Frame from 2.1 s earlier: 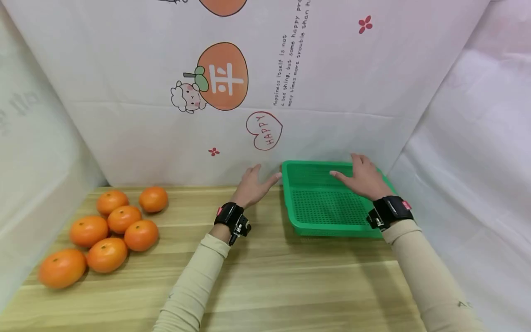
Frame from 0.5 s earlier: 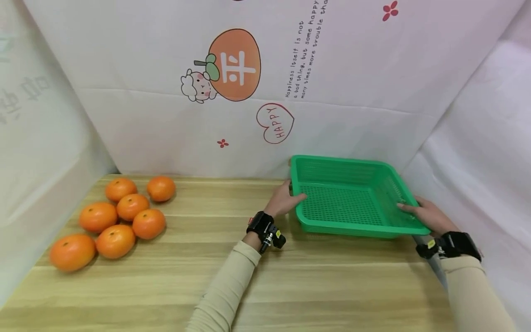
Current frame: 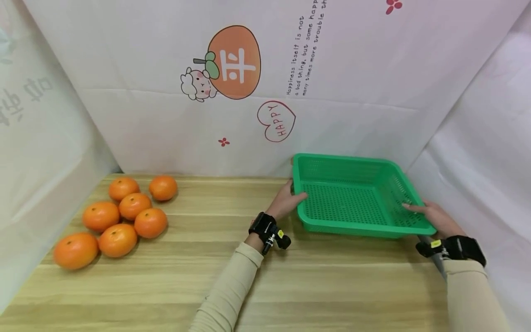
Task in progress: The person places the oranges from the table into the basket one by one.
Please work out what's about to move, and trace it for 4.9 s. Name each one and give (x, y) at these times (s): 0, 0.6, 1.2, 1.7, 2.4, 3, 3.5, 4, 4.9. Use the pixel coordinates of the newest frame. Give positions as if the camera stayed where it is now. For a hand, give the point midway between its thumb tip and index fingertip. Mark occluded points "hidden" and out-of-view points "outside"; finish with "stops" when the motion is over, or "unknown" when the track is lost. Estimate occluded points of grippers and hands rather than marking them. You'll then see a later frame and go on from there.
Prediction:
green plastic basket: (357, 195) (357, 194) (354, 193) (347, 192) (337, 193) (331, 194) (326, 195) (316, 193) (304, 194)
left hand: (310, 185) (310, 187) (309, 186) (302, 188) (290, 188) (283, 189) (278, 190) (269, 191) (256, 190)
right hand: (412, 203) (410, 203) (405, 203) (399, 203) (392, 200) (386, 200) (380, 199) (369, 199) (359, 197)

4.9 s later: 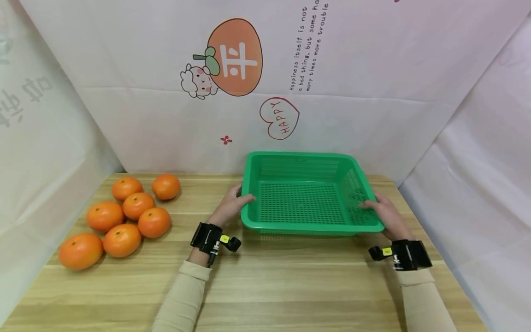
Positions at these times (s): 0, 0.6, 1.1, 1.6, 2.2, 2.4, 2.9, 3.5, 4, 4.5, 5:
green plastic basket: (308, 193) (296, 194) (283, 195) (266, 193) (254, 193) stops
left hand: (259, 189) (248, 193) (235, 193) (216, 191) (205, 191) (203, 190) (204, 186) (190, 176) (170, 178) (162, 201) (166, 217)
right hand: (366, 196) (355, 195) (343, 198) (325, 196) (313, 195) (312, 195) stops

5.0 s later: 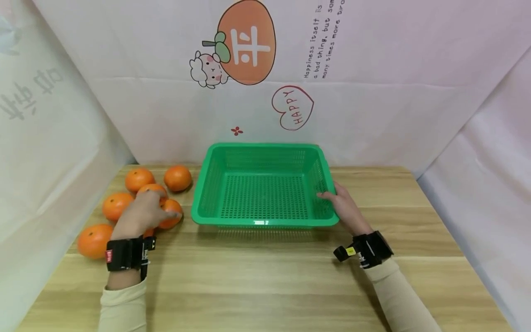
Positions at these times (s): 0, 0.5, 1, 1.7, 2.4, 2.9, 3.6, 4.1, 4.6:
orange: (167, 214) (169, 213) (173, 213) (173, 211) (173, 211) (172, 209) (172, 193) (175, 187) (203, 181)
left hand: (178, 212) (183, 209) (185, 219) (188, 216) (186, 218) (185, 216) (189, 192) (190, 185) (218, 181)

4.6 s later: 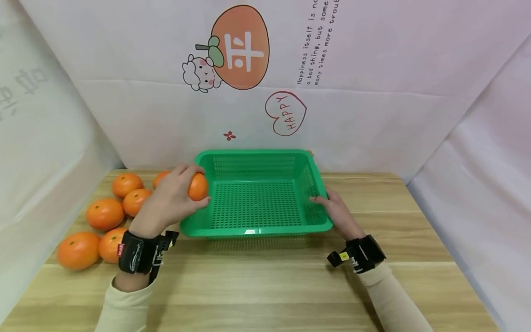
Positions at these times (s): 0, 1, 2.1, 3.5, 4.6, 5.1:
orange: (195, 186) (233, 179) (261, 167) (284, 181) stops
left hand: (211, 186) (250, 186) (275, 173) (297, 185) (303, 182) (303, 184)

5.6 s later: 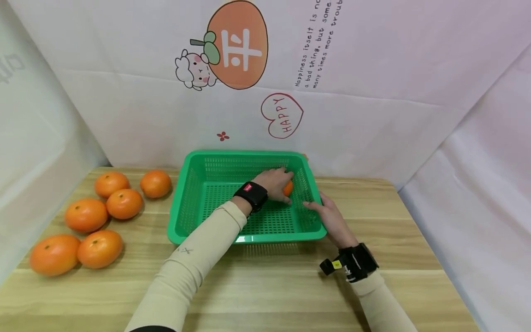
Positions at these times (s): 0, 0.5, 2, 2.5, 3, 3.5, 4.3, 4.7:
orange: (155, 184) (155, 184) (155, 184) (155, 184) (155, 184) (155, 184) (161, 182) (167, 179)
left hand: (299, 190) (299, 192) (293, 150) (232, 142) (193, 147) (173, 164) (179, 179) (183, 178)

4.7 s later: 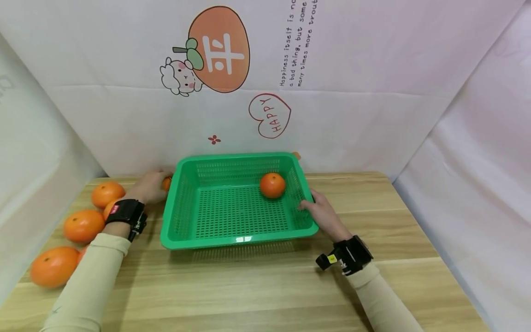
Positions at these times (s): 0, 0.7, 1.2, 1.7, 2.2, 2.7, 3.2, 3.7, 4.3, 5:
orange: (162, 184) (163, 182) (162, 183) (162, 183) (157, 174) (157, 156) (198, 159) (222, 163) (255, 182) (273, 192)
left hand: (177, 183) (176, 182) (176, 182) (176, 183) (174, 177) (173, 160) (213, 162) (237, 169) (267, 188) (284, 198)

